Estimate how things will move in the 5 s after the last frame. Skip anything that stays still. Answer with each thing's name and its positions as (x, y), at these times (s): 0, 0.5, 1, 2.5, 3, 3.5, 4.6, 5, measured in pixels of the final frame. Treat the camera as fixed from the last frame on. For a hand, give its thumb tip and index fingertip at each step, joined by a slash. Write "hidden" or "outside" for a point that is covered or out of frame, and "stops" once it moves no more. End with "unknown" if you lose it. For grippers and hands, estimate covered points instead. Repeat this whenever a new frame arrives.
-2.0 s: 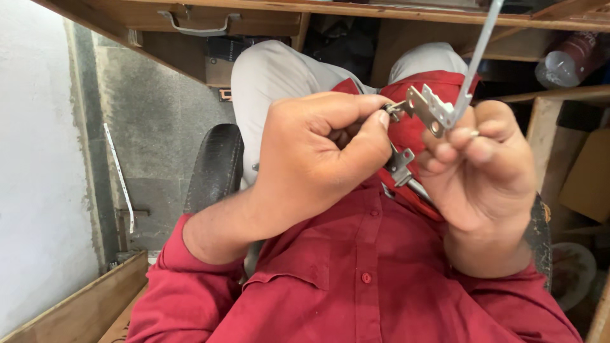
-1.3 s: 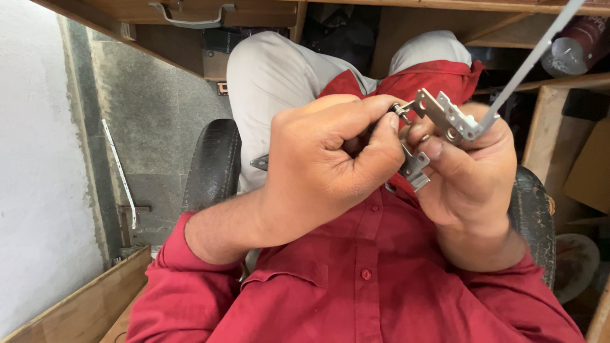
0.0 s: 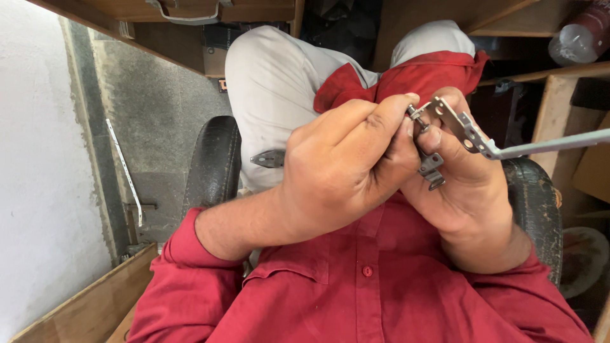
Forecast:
metal laptop hinge with long arm: (450, 122) (447, 123) (444, 124) (442, 113) (435, 101) (438, 125) (441, 137) (441, 139)
left hand: (407, 126)/(405, 101) (410, 123)/(409, 98) (405, 121)/(409, 97) (403, 124)/(410, 131) (398, 111)/(409, 123) (398, 131)/(406, 135) (407, 138)/(409, 146) (407, 141)/(402, 146)
right hand: (433, 137)/(444, 123) (434, 133)/(440, 115) (428, 130)/(443, 100) (434, 108)/(415, 105) (423, 118)/(422, 99) (438, 139)/(438, 120) (428, 145)/(440, 129) (423, 149)/(428, 128)

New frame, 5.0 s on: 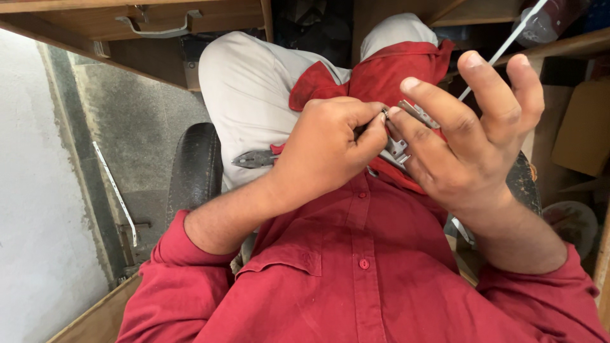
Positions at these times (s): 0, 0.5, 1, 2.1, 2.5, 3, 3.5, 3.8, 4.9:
metal laptop hinge with long arm: (416, 114) (439, 125) (463, 147) (451, 141) (455, 143) (454, 140) (455, 140) (456, 138) (452, 133)
left hand: (383, 120)/(380, 127) (398, 139)/(405, 119) (422, 165)/(429, 131) (405, 150)/(410, 131) (409, 150)/(413, 135) (412, 146)/(410, 134) (412, 152)/(412, 137) (412, 148)/(411, 136) (413, 145)/(409, 137)
right hand: (400, 126)/(402, 106) (412, 135)/(425, 113) (456, 148)/(465, 145) (428, 147)/(439, 145) (433, 149)/(442, 156) (437, 149)/(448, 156) (436, 144)/(445, 138) (429, 145)/(447, 129) (439, 152)/(461, 141)

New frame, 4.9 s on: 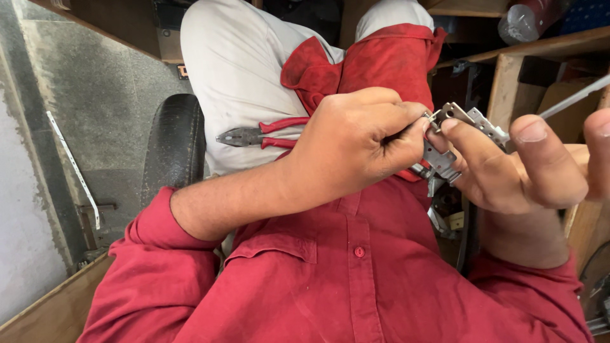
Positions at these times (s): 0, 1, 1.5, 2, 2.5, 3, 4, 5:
metal laptop hinge with long arm: (462, 119) (463, 119) (467, 121) (466, 113) (460, 104) (459, 107) (468, 128) (468, 129)
small metal screw: hidden (442, 132) (457, 142) (516, 157) (484, 144) (447, 125) hidden hidden
left hand: (424, 130)/(421, 120) (422, 125)/(423, 121) (425, 128)/(424, 128) (420, 115)/(423, 118) (415, 110)/(424, 101) (416, 113)/(426, 102) (425, 132)/(432, 124) (425, 140)/(436, 131)
right hand: (443, 139)/(468, 129) (454, 142)/(465, 133) (456, 146)/(480, 147) (486, 153)/(514, 146) (479, 146)/(477, 136) (455, 130)/(448, 101) (442, 142)/(451, 128) (447, 145)/(460, 128)

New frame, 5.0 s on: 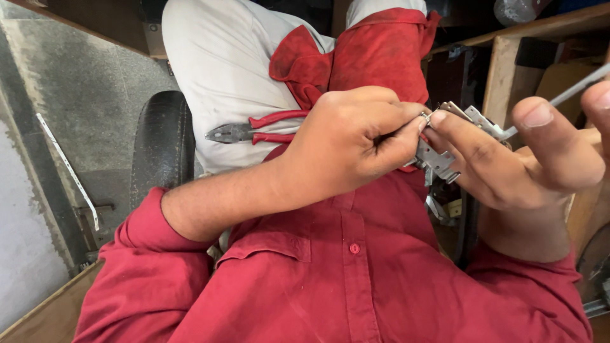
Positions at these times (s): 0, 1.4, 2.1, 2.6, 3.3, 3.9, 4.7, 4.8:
metal laptop hinge with long arm: (462, 116) (474, 117) (459, 108) (448, 104) (421, 68) outside hidden hidden
left hand: (418, 129)/(428, 120) (426, 139)/(434, 110) (428, 129)/(439, 121) (418, 116)/(420, 102) (386, 86)/(401, 76) outside outside outside
right hand: (441, 134)/(454, 115) (449, 131)/(463, 124) (452, 121)/(468, 110) (416, 156)/(453, 137) (394, 118)/(441, 98) (404, 70)/outside outside outside

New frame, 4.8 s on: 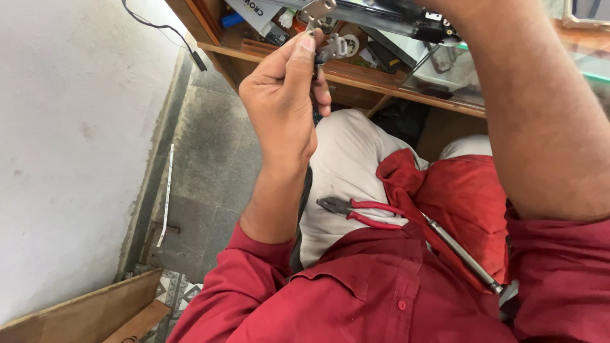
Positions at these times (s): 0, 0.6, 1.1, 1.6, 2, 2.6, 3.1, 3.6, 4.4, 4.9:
metal laptop hinge with long arm: (318, 11) (438, 86) (493, 178) (491, 177) (500, 186) (515, 207) (510, 204) (513, 204) (504, 195) (504, 201)
left hand: (303, 44)/(316, 34) (406, 104)/(417, 94) (453, 179)/(465, 178) (453, 178)/(462, 175) (464, 184)/(476, 185) (471, 200)/(483, 204) (466, 198)/(481, 200) (471, 198)/(484, 201) (470, 195)/(478, 197) (470, 205)/(477, 208)
right hand: (442, 7)/(442, 15) (497, 82)/(502, 88) (515, 228)/(522, 214) (489, 231)/(512, 204) (492, 226)/(505, 207) (481, 211)/(495, 203) (472, 206)/(490, 201) (469, 212)/(495, 201) (502, 211)/(501, 197) (478, 201)/(494, 196)

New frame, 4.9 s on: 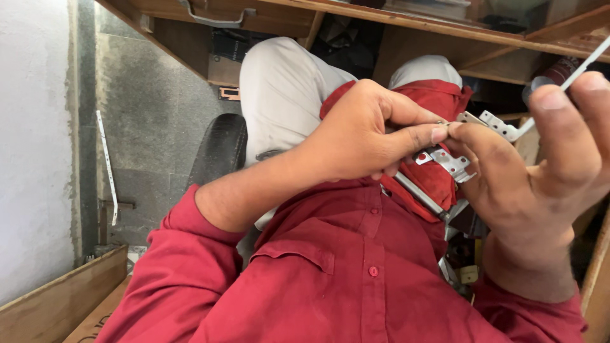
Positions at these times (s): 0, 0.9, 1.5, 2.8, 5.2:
metal laptop hinge with long arm: (482, 124) (486, 130) (488, 133) outside outside
left hand: (440, 135)/(449, 138) (446, 137)/(461, 125) (442, 143)/(452, 147) outside outside
right hand: (450, 129)/(469, 119) (467, 142)/(482, 128) (468, 141)/(473, 131) unknown

